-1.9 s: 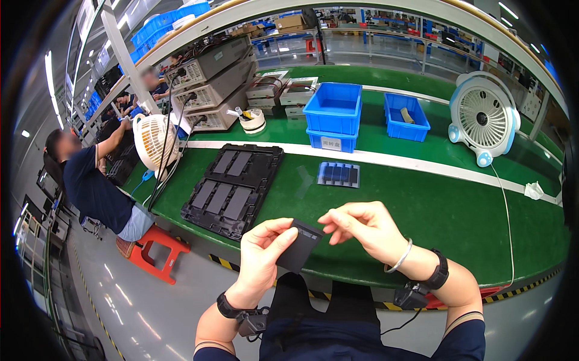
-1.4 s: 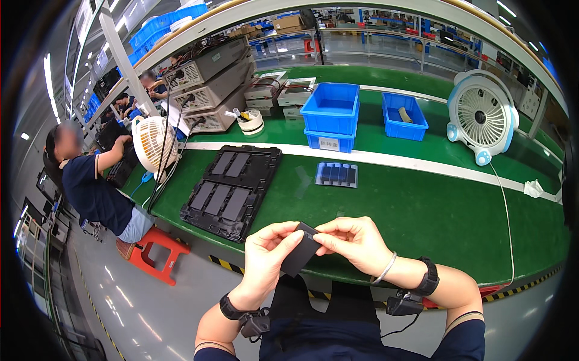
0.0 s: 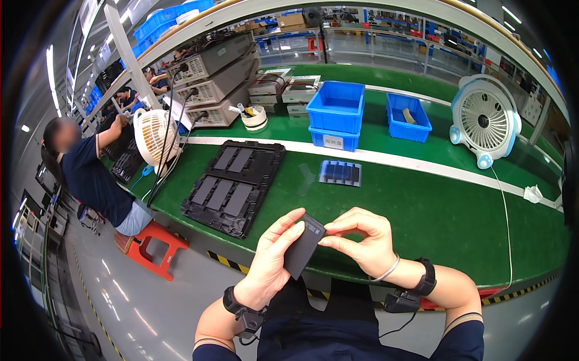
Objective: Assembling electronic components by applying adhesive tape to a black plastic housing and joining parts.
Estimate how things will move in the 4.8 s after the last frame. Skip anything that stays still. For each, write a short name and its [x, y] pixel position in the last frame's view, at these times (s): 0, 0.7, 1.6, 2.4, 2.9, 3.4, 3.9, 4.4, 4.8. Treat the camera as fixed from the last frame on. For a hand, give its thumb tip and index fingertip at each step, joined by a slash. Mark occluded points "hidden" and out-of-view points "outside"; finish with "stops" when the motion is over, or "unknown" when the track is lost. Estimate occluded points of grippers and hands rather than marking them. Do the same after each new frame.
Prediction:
black rectangular plastic housing: [304, 245] [311, 251] [318, 248] [324, 237] [244, 165] [259, 161] stops
small clear backing film: hidden hidden hidden hidden [348, 214] [322, 248] [317, 229] hidden hidden
left hand: [298, 224]/[302, 210] [307, 240]/[293, 211] [307, 231]/[310, 222] [321, 246]/[319, 232] [241, 170]/[236, 163] [255, 174]/[255, 168] [320, 275]/[324, 245] [311, 207]/[321, 183] [324, 187]/[334, 177]
right hand: [326, 242]/[327, 227] [318, 258]/[309, 218] [321, 242]/[320, 226] [328, 223]/[325, 219] [336, 257]/[329, 232] [327, 274]/[314, 266] [353, 187]/[350, 172] [349, 207]/[346, 184] [364, 175]/[359, 169]

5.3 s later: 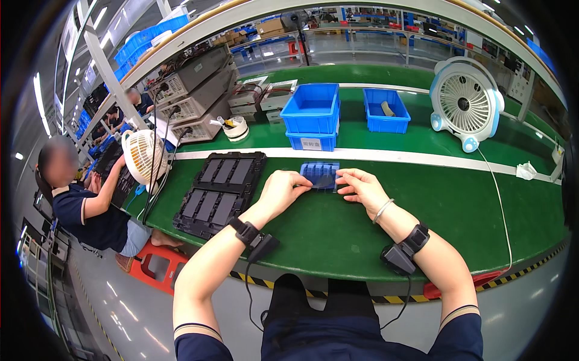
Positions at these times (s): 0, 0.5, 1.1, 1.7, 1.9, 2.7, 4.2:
black rectangular plastic housing: [224, 171] [224, 171] [224, 171] [224, 171] [225, 169] [235, 188] [274, 231]
clear sheet of black adhesive strips: [321, 179] [332, 213] [338, 233] [342, 234] [342, 234] [342, 234] hidden
left hand: [306, 189]/[309, 182] [314, 221]/[316, 213] [293, 199]/[295, 200] [225, 172]/[222, 167] [224, 180]/[212, 180] [248, 200]/[243, 194] [281, 219]/[282, 216]
right hand: [345, 174]/[337, 174] [322, 204]/[320, 203] [324, 222]/[318, 216] [328, 206]/[328, 201] [327, 210]/[327, 207] [318, 208]/[315, 202] [293, 227]/[295, 218]

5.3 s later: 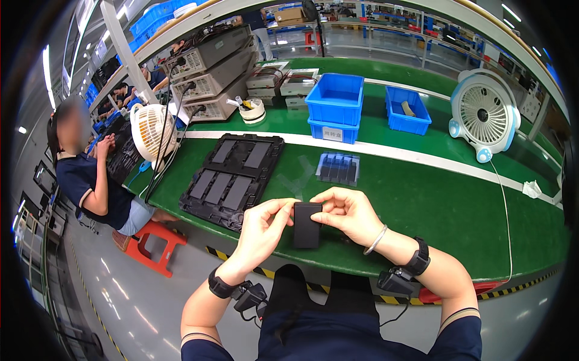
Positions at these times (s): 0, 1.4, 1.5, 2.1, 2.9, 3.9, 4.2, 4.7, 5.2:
black rectangular plastic housing: [307, 225] [308, 227] [308, 227] [309, 223] [310, 223] [309, 227] [310, 228] [309, 233] [309, 237]
clear sheet of black adhesive strips: [361, 230] [361, 230] [361, 230] [361, 230] [361, 230] [361, 230] [361, 230] [361, 230] [356, 242]
left hand: [291, 210]/[295, 206] [301, 222]/[300, 203] [302, 222]/[300, 204] [293, 210]/[294, 206] [304, 219]/[302, 200] [302, 222]/[300, 202] [300, 222]/[300, 201] [291, 236]/[315, 225] [303, 253]/[317, 238]
right hand: [316, 218]/[313, 204] [316, 219]/[313, 204] [316, 219]/[313, 204] [317, 220]/[312, 205] [318, 217]/[314, 204] [317, 218]/[316, 206] [317, 220]/[310, 206] [319, 220]/[308, 206] [364, 271]/[355, 257]

